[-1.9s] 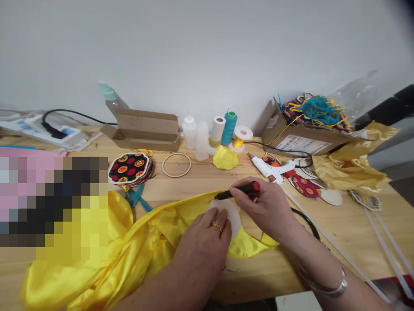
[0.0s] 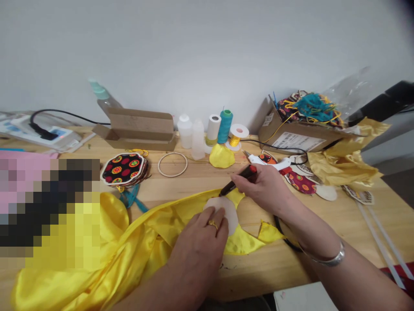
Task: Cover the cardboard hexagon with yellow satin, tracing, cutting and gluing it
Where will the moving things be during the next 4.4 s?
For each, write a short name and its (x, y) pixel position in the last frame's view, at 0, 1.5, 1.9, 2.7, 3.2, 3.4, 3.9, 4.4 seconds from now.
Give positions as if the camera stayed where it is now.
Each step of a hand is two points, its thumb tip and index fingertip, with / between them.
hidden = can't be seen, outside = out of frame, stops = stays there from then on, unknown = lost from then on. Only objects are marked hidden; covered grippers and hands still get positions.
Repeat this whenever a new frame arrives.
black marker with red end: (238, 181) (258, 194) (262, 200) stops
left hand: (213, 234)/(226, 220) (208, 236)/(224, 221) (209, 232)/(224, 220) (216, 234)/(224, 220) (213, 232)/(224, 220) (209, 232)/(222, 220) (208, 230)/(221, 220) (216, 229)/(214, 190)
right hand: (232, 177)/(240, 187) (253, 191)/(253, 198) (255, 197)/(254, 203) (257, 199)/(257, 207) (258, 198)/(258, 205) stops

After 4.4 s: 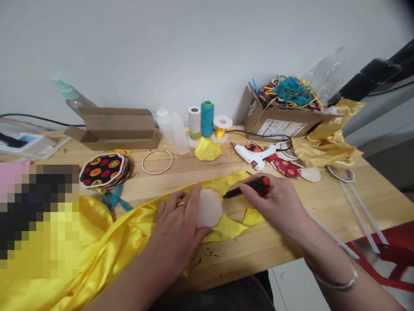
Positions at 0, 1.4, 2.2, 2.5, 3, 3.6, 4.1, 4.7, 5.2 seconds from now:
black marker with red end: (246, 187) (246, 188) (246, 188) (248, 184) (210, 185) (195, 189) (193, 186) (192, 179) (194, 177)
left hand: (205, 221)/(198, 184) (203, 220)/(195, 182) (208, 231)/(211, 220) (203, 235)/(209, 220) (216, 241)/(215, 220) (218, 247)/(215, 219) stops
right hand: (240, 185)/(240, 192) (240, 187)/(242, 194) (240, 187)/(238, 191) (241, 181)/(240, 187) (207, 186)/(205, 190) (192, 189)/(192, 196) (189, 186)/(191, 195) (190, 181)/(196, 194) (192, 180)/(198, 191)

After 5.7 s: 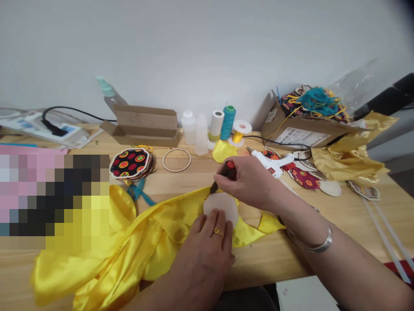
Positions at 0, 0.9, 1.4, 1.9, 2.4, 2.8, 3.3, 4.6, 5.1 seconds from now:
black marker with red end: (222, 176) (229, 174) (232, 177) (247, 182) (251, 186) (256, 188) (258, 187) (259, 191) (262, 195)
left hand: (234, 249)/(230, 224) (232, 250)/(230, 225) (231, 247)/(229, 224) (233, 249)/(230, 223) (231, 246)/(229, 221) (231, 247)/(229, 222) (232, 249)/(230, 224) (231, 245)/(230, 223) (222, 235)/(229, 219)
right hand: (219, 177)/(220, 186) (225, 174)/(225, 181) (230, 176)/(227, 181) (243, 181)/(240, 184) (247, 186)/(245, 189) (251, 189)/(249, 191) (254, 189)/(251, 190) (256, 192)/(251, 193) (258, 194)/(254, 195)

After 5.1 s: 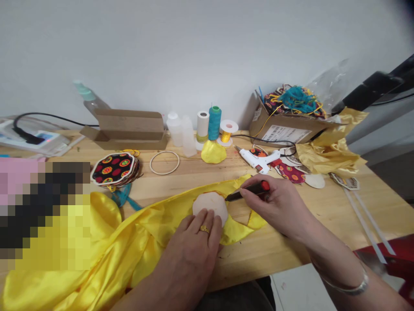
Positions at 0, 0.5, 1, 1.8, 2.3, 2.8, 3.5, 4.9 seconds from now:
black marker with red end: (247, 192) (248, 194) (248, 193) (255, 215) (259, 213) (257, 219) (255, 214) (259, 202)
left hand: (212, 235)/(219, 219) (201, 231)/(216, 219) (202, 230)/(217, 220) (201, 233)/(216, 222) (191, 229)/(215, 213) unknown
right hand: (244, 191)/(240, 193) (244, 195)/(240, 197) (243, 191)/(240, 193) (251, 217)/(247, 220) (255, 213)/(250, 214) (252, 219)/(250, 223) (252, 213)/(249, 218) (255, 202)/(252, 204)

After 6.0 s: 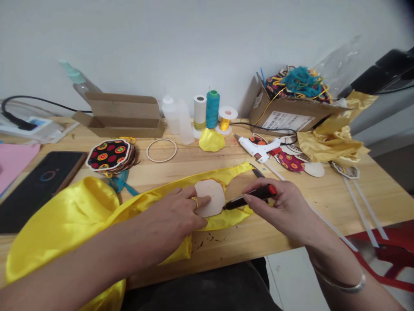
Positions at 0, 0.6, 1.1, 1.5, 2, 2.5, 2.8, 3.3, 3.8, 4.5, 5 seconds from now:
black marker with red end: (250, 197) (263, 195) (248, 217) (215, 237) (190, 227) (171, 220) (164, 225) (159, 228) (151, 223) (155, 223) (157, 230)
left hand: (189, 222)/(206, 230) (180, 197)/(206, 205) (200, 189)/(203, 198) (205, 190)/(207, 196) (204, 191)/(211, 193) (219, 197)/(222, 187) (208, 193)/(211, 194) (205, 188)/(211, 194) (207, 190)/(210, 193) stops
right hand: (247, 196)/(243, 200) (258, 192)/(257, 192) (243, 216)/(240, 213) (213, 243)/(205, 232) (193, 229)/(188, 223) (168, 220)/(176, 216) (166, 220)/(172, 220) (155, 228)/(168, 224) (163, 220)/(161, 225) (156, 225)/(157, 234) (155, 237)/(158, 241)

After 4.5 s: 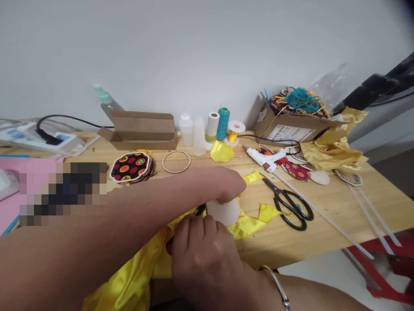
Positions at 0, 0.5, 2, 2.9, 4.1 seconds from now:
black marker with red end: (183, 231) (185, 237) (222, 252) (205, 236) (214, 258)
right hand: (185, 232)/(185, 242) (186, 244)/(188, 249) (216, 254)/(211, 242) (206, 240)/(202, 232) (213, 260)/(208, 248)

